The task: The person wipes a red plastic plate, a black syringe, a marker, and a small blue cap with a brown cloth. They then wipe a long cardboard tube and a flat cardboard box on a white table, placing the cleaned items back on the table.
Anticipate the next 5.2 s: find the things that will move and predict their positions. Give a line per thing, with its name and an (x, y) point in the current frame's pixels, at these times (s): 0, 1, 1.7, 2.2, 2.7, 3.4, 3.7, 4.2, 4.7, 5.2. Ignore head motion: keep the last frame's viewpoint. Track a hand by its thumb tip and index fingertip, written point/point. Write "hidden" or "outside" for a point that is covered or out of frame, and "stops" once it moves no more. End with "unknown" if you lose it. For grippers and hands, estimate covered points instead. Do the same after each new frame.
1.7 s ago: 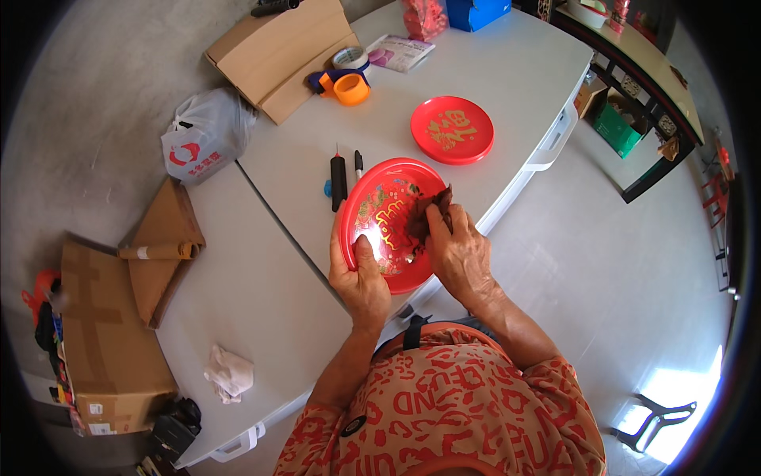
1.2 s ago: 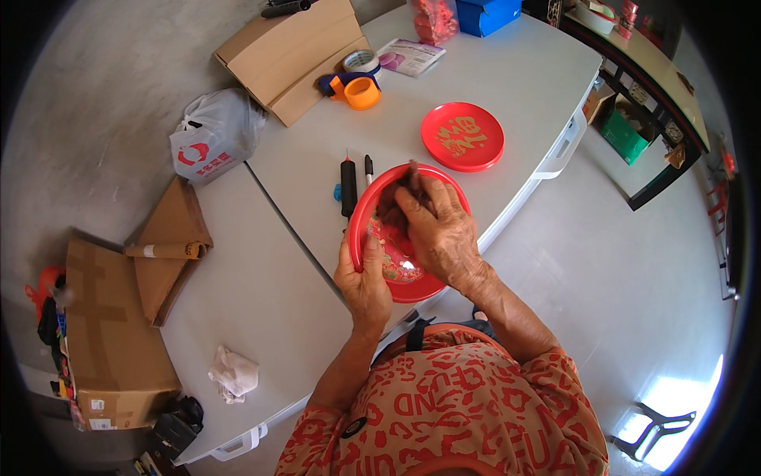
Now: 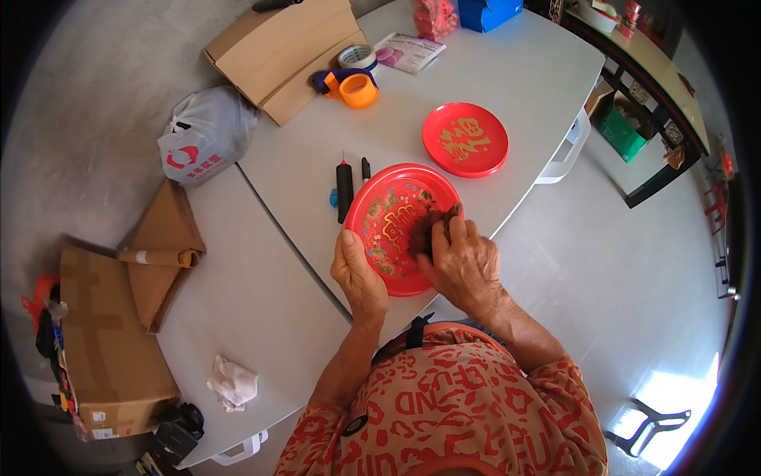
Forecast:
red plastic plate with floral pattern: (402, 228) (408, 231) (415, 243) (409, 251) (412, 247) (400, 245) (372, 235) (378, 244) (388, 242) (370, 222)
brown cloth: (430, 231) (403, 194) (363, 223) (414, 185) (447, 198) (433, 195) (418, 258) (417, 238) (401, 193) (375, 252)
left hand: (341, 233)/(367, 218) (336, 236)/(366, 220) (327, 238)/(366, 216) (371, 237)/(377, 224) (368, 251)/(369, 224) (365, 244)/(371, 233) (334, 243)/(340, 232) (344, 255)/(347, 240) (327, 251)/(353, 222) (327, 236)/(324, 221)
right hand: (432, 253)/(441, 229) (407, 224)/(400, 192) (375, 249)/(352, 228) (420, 206)/(415, 173) (444, 214)/(450, 179) (430, 213)/(444, 182) (434, 274)/(431, 253) (427, 262)/(422, 246) (401, 231)/(390, 200) (398, 274)/(371, 267)

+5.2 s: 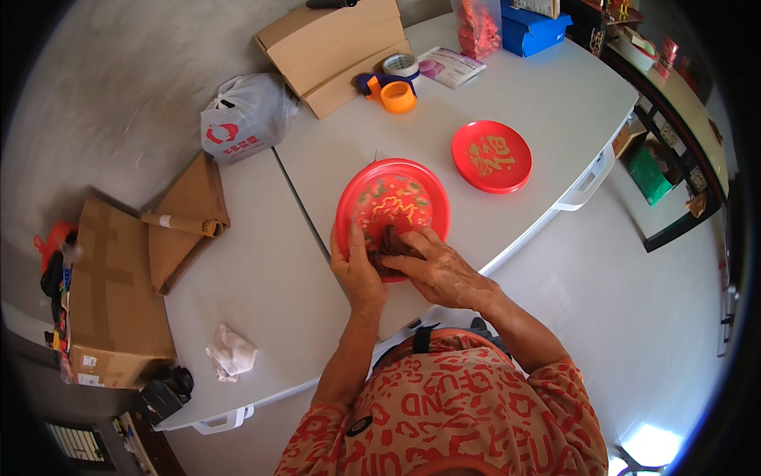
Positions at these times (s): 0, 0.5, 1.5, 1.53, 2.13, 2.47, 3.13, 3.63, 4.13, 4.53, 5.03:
red plastic plate with floral pattern: (392, 218) (398, 190) (485, 156) (486, 155) (492, 151) stops
brown cloth: (392, 250) (436, 255) (436, 255) (436, 255) (426, 253) (417, 257) (460, 206) (467, 217) (492, 206) (498, 198) (471, 223)
black syringe-like pump with red tip: (376, 179) (376, 179) (376, 179) (376, 179) (373, 184) (372, 186) (446, 192) (460, 193) (493, 203) (510, 210) (480, 187)
left hand: (350, 225)/(349, 212) (335, 202)/(350, 180) (447, 154)/(441, 157) (447, 153)/(438, 154) (376, 203)/(358, 199) (377, 204)/(360, 195) (441, 218)/(438, 202) (452, 210)/(452, 199) (472, 216)/(472, 208) (485, 219)/(487, 216) (456, 203)/(458, 201)
right hand: (410, 273)/(386, 262) (471, 214)/(477, 174) (522, 159)/(525, 141) (522, 159)/(527, 141) (441, 253)/(435, 223) (425, 266)/(417, 241) (456, 212)/(469, 190) (471, 213)/(479, 197) (516, 179)/(484, 167) (524, 170)/(493, 162) (478, 217)/(484, 196)

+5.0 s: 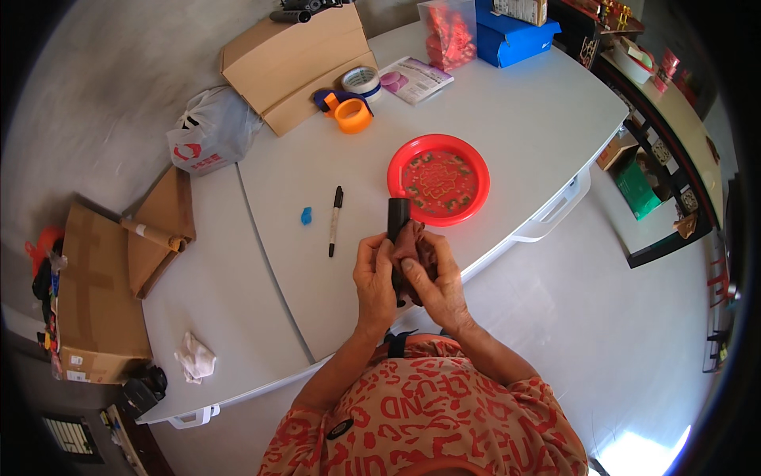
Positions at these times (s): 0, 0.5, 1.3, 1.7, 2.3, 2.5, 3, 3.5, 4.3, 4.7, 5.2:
brown cloth: (413, 252) (413, 234) (368, 280) (379, 232) (389, 302) (379, 276) (421, 274) (403, 248) (382, 251) (392, 291) (378, 264)
black syringe-like pump with red tip: (397, 232) (395, 267) (353, 245) (354, 251) (345, 247) (354, 240) (357, 253) (376, 277) (365, 269) (350, 257) (354, 250)
left hand: (383, 241)/(391, 236) (378, 265)/(387, 265) (333, 254)/(352, 242) (337, 249)/(363, 243) (327, 239)/(349, 239) (328, 240)/(348, 230) (342, 250)/(367, 245) (365, 272)/(386, 276) (352, 262)/(366, 261) (333, 250)/(357, 246) (333, 245)/(357, 249)
right hand: (409, 254)/(419, 231) (409, 220)/(397, 207) (362, 300)/(357, 274) (371, 242)/(374, 221) (385, 308)/(382, 290) (375, 296)/(374, 276) (399, 289)/(403, 268) (393, 230)/(393, 222) (371, 251)/(374, 241) (384, 281)/(381, 261) (365, 271)/(369, 268)

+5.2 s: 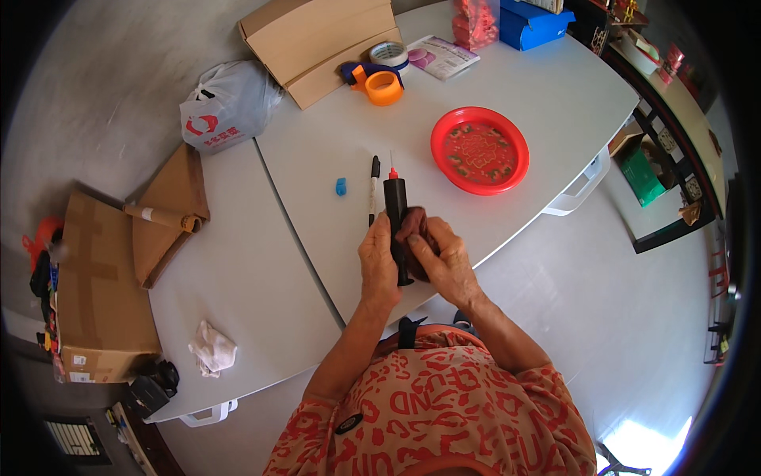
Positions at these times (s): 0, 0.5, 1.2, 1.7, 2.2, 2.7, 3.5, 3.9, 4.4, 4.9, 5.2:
brown cloth: (415, 238) (412, 207) (491, 227) (505, 246) (544, 175) (529, 172) (537, 171) (532, 210) (404, 202) (426, 249) (404, 232)
black syringe-like pump with red tip: (397, 220) (402, 212) (430, 199) (473, 198) (479, 152) (485, 133) stops
white marker with black cap: (373, 190) (373, 190) (373, 190) (373, 190) (373, 190) (373, 190) (370, 187) (371, 191) (393, 225) (385, 240) (391, 233)
left hand: (376, 215)/(400, 220) (381, 202)/(408, 194) (418, 192)/(430, 187) (472, 200)/(474, 192) (488, 153)/(477, 153) (498, 139)/(473, 132) (385, 198)/(370, 191) (374, 203)/(372, 197) (387, 236)/(389, 208) (376, 245)/(384, 221) (385, 243)/(390, 220)
right hand: (412, 241)/(414, 239) (414, 226)/(417, 200) (487, 231)/(482, 213) (501, 220)/(496, 217) (540, 174)/(545, 163) (528, 178)/(535, 165) (535, 175)/(539, 162) (528, 210)/(529, 192) (402, 209)/(402, 179) (432, 230)/(419, 228) (404, 240)/(403, 215)

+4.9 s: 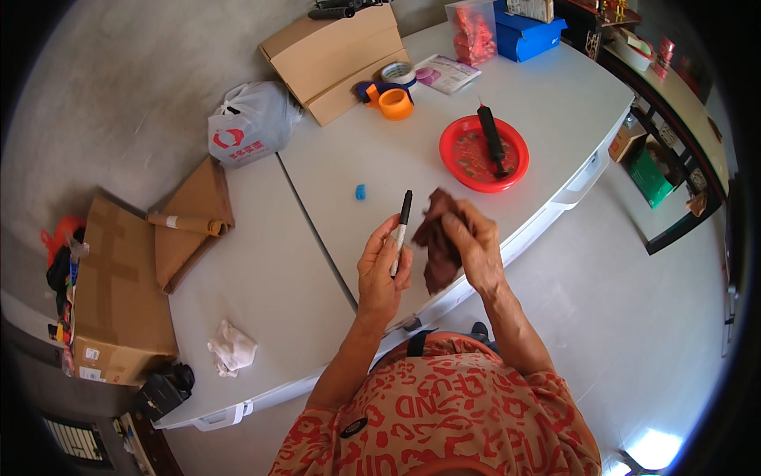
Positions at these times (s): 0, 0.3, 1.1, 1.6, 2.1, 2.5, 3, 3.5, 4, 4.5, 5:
brown cloth: (438, 238) (417, 225) (397, 257) (420, 246) (408, 264) (413, 270) (416, 275) (413, 268) (423, 277) (430, 273) (455, 225)
white marker with black cap: (401, 233) (405, 225) (391, 227) (404, 231) (399, 233) (384, 248) (383, 251) (394, 251) (391, 254) (398, 256) (398, 244)
left hand: (392, 239)/(399, 219) (400, 235)/(404, 216) (383, 230)/(398, 218) (395, 239)/(400, 226) (368, 241)/(382, 226) (383, 234)/(389, 238) (369, 234)/(383, 234) (382, 237)/(390, 237) (377, 233)/(380, 242) (386, 242)/(384, 232) (387, 259)/(383, 259)
right hand: (442, 220)/(430, 219) (418, 232)/(416, 209) (406, 275)/(397, 251) (424, 216)/(413, 218) (395, 255)/(388, 254) (400, 271)/(406, 276) (405, 277)/(409, 283) (405, 268)/(409, 267) (417, 277)/(420, 275) (420, 272)/(418, 277) (444, 219)/(442, 218)

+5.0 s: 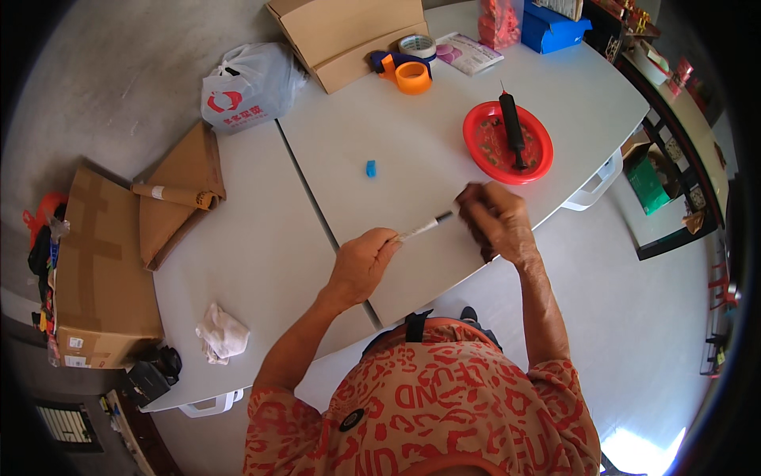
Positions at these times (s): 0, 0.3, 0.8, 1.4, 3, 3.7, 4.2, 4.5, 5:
brown cloth: (478, 217) (426, 218) (441, 219) (428, 237) (424, 229) (463, 212) (447, 228) (448, 234) (449, 226)
white marker with black cap: (416, 231) (423, 221) (420, 228) (417, 232) (409, 258) (387, 189) (294, 18) outside (295, 3)
left hand: (401, 246)/(396, 245) (414, 237)/(424, 245) (412, 244)/(418, 248) (414, 247)/(416, 247) (408, 241)/(411, 242) (383, 199)/(391, 194) (299, 32)/(285, 27) (299, 5)/outside (300, 5)/(283, 5)
right hand: (467, 208)/(464, 207) (422, 226)/(423, 206) (443, 196)/(435, 192) (427, 214)/(425, 218) (428, 223)/(429, 226) (461, 205)/(473, 203) (447, 231)/(449, 210) (451, 238)/(453, 222) (451, 230)/(449, 211)

